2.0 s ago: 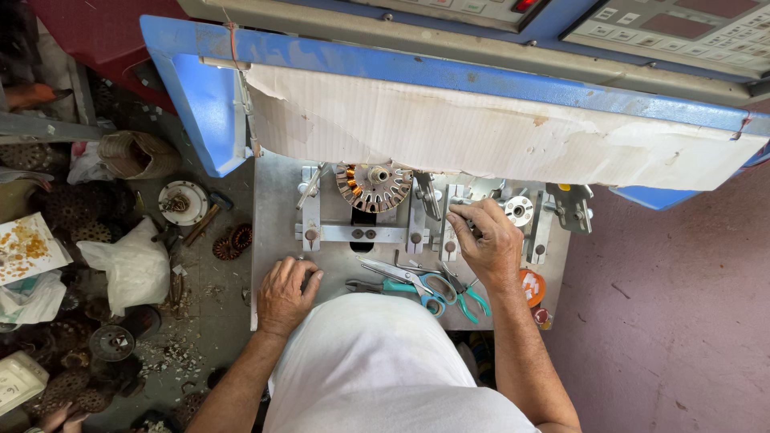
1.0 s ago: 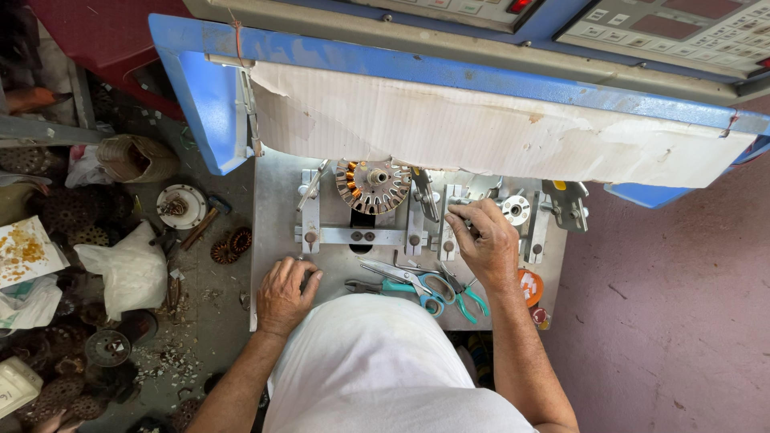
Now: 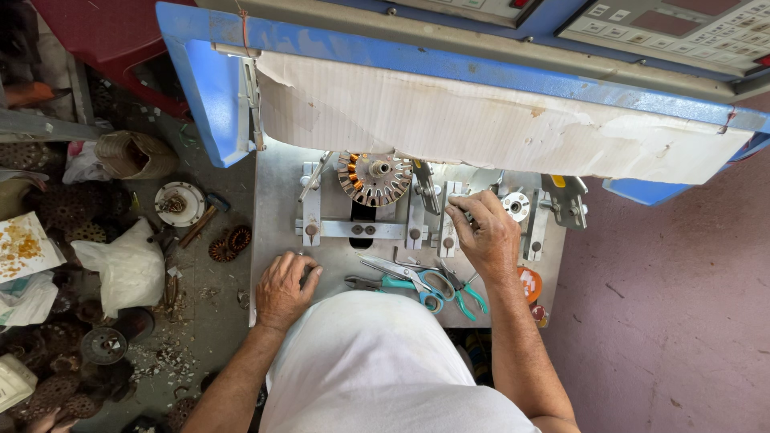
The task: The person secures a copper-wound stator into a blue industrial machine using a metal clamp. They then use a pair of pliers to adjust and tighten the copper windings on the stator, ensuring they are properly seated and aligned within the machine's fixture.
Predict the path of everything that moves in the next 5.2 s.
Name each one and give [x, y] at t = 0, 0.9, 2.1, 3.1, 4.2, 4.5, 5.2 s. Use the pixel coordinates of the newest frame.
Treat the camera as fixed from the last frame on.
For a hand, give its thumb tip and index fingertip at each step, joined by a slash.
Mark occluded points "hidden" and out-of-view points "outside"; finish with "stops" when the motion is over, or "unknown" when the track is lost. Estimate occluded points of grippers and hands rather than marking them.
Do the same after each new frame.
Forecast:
left hand: [320, 270]/[311, 269] [317, 271]/[309, 270] [317, 273]/[310, 270] [317, 276]/[309, 271] [316, 279]/[309, 274] [315, 278]/[308, 274] [336, 233]/[330, 215]
right hand: [448, 209]/[453, 203] [444, 206]/[449, 200] [444, 205]/[450, 198] [441, 206]/[446, 199] [442, 211]/[447, 204] [442, 211]/[446, 203] [398, 155]/[404, 152]

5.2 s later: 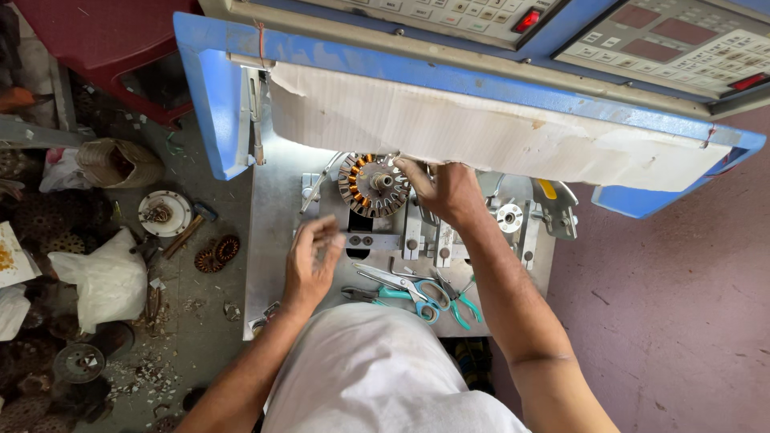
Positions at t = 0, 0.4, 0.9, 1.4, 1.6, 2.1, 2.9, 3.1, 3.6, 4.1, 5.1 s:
left hand: [340, 240]/[333, 222] [344, 182]/[347, 162] [338, 170]/[355, 158] [339, 171]/[351, 163] [337, 173]/[352, 165] [306, 282]/[292, 269] [293, 328]/[287, 298] [292, 330]/[290, 296] [300, 263]/[290, 256] [304, 232]/[293, 236] [307, 224]/[294, 231]
right hand: [403, 166]/[408, 163] [383, 153]/[391, 133] [388, 150]/[394, 139] [397, 161]/[400, 151] [407, 166]/[393, 163] [427, 187]/[449, 214] [451, 228]/[454, 219] [457, 229]/[459, 220] [478, 239]/[481, 232] [505, 248]/[509, 242] [486, 247]/[488, 245]

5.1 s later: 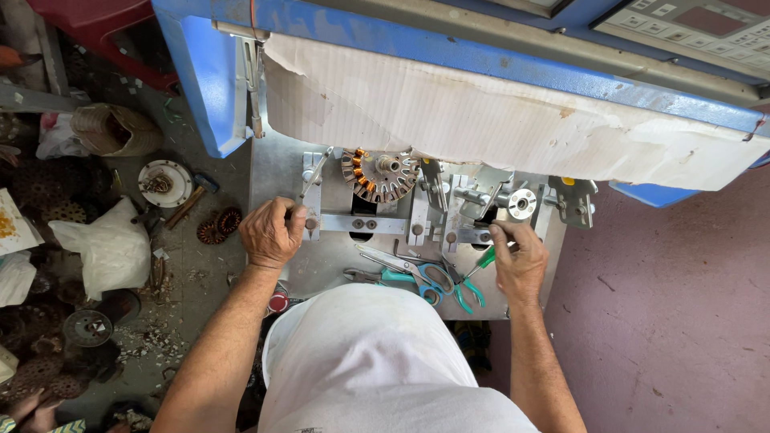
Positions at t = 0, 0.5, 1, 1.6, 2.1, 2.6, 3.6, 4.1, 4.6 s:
left hand: [305, 205]/[291, 212] [304, 205]/[291, 212] [306, 206]/[291, 212] [305, 207]/[290, 214] [306, 207]/[290, 213] [305, 206]/[290, 213] [352, 201]/[373, 185] [359, 188]/[366, 173] [353, 181]/[352, 183]
right hand: [492, 228]/[495, 227] [372, 211]/[388, 199] [371, 189]/[380, 189] [368, 185]/[376, 183] [379, 194]/[388, 189] [369, 185]/[377, 181] [400, 227]/[403, 220] stops

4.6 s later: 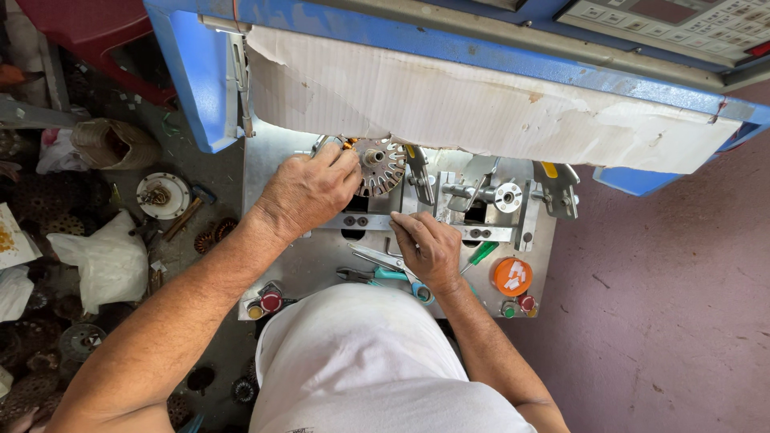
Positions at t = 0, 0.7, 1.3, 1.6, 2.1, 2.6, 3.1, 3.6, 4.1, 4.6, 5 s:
left hand: [341, 176]/[339, 177] [336, 181]/[341, 174] [296, 257]/[284, 234] [299, 262]/[281, 242] [305, 262]/[286, 238] [309, 262]/[290, 236] [309, 263]/[291, 236] [299, 251]/[278, 226] [313, 204]/[298, 175] [312, 191]/[307, 165] [314, 184]/[307, 159]
right hand: [392, 224]/[394, 214] [396, 222]/[399, 214] [436, 197]/[440, 186] [445, 189]/[448, 179] [447, 186]/[448, 181] [448, 187]/[450, 182] [446, 188]/[449, 182] [433, 187]/[433, 172] [432, 187]/[432, 170] [431, 189]/[431, 171] [431, 188]/[427, 165]

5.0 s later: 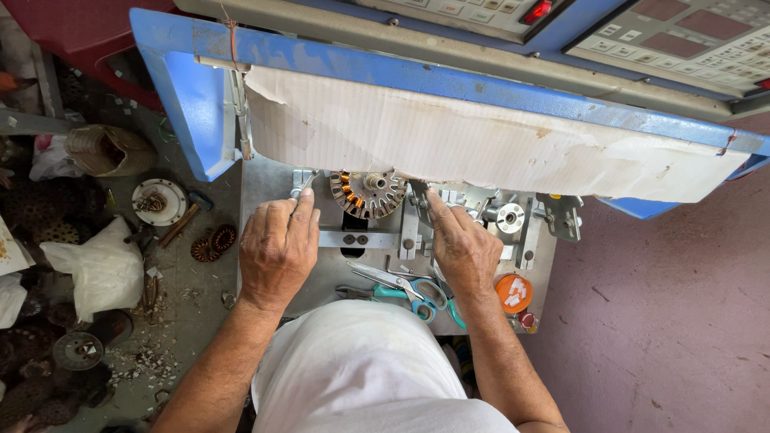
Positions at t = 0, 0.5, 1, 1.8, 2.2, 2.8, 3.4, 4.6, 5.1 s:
left hand: [316, 212]/[309, 188] [315, 208]/[308, 186] [320, 214]/[307, 189] [315, 221]/[304, 197] [311, 225]/[299, 196] [310, 231]/[295, 198] [311, 233]/[294, 201] [262, 332]/[268, 308] [263, 329]/[273, 305]
right hand: [434, 214]/[431, 192] [432, 208]/[428, 185] [441, 198]/[429, 173] [434, 219]/[430, 197] [434, 217]/[430, 195] [433, 217]/[430, 197] [432, 218]/[433, 199] stops

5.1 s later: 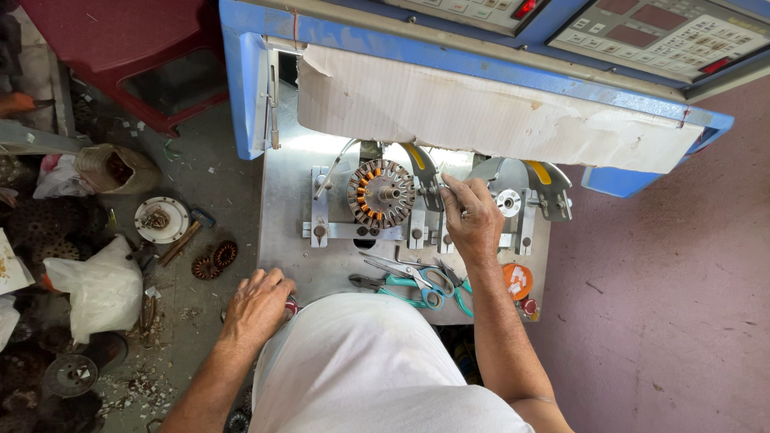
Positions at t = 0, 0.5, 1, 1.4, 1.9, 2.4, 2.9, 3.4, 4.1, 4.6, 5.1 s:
copper-wound stator: [381, 194] [381, 194] [381, 194] [381, 194] [381, 194] [381, 194] [385, 161] [382, 161] stops
left hand: [284, 314]/[292, 292] [285, 312]/[293, 291] [284, 312]/[293, 292] [285, 311]/[292, 291] [294, 300]/[294, 288] [361, 196]/[345, 166] [359, 182]/[349, 146] [361, 179]/[351, 146] [373, 173]/[354, 143] [364, 159]/[352, 146] [341, 151]/[357, 149]
right hand: [442, 192]/[445, 178] [443, 190]/[447, 177] [442, 192]/[446, 176] [443, 193]/[446, 177] [450, 165]/[455, 160] [421, 130]/[438, 111] [424, 128]/[438, 112] [421, 135]/[436, 115] [425, 134]/[431, 130] [429, 137]/[428, 136] [417, 153]/[418, 157]

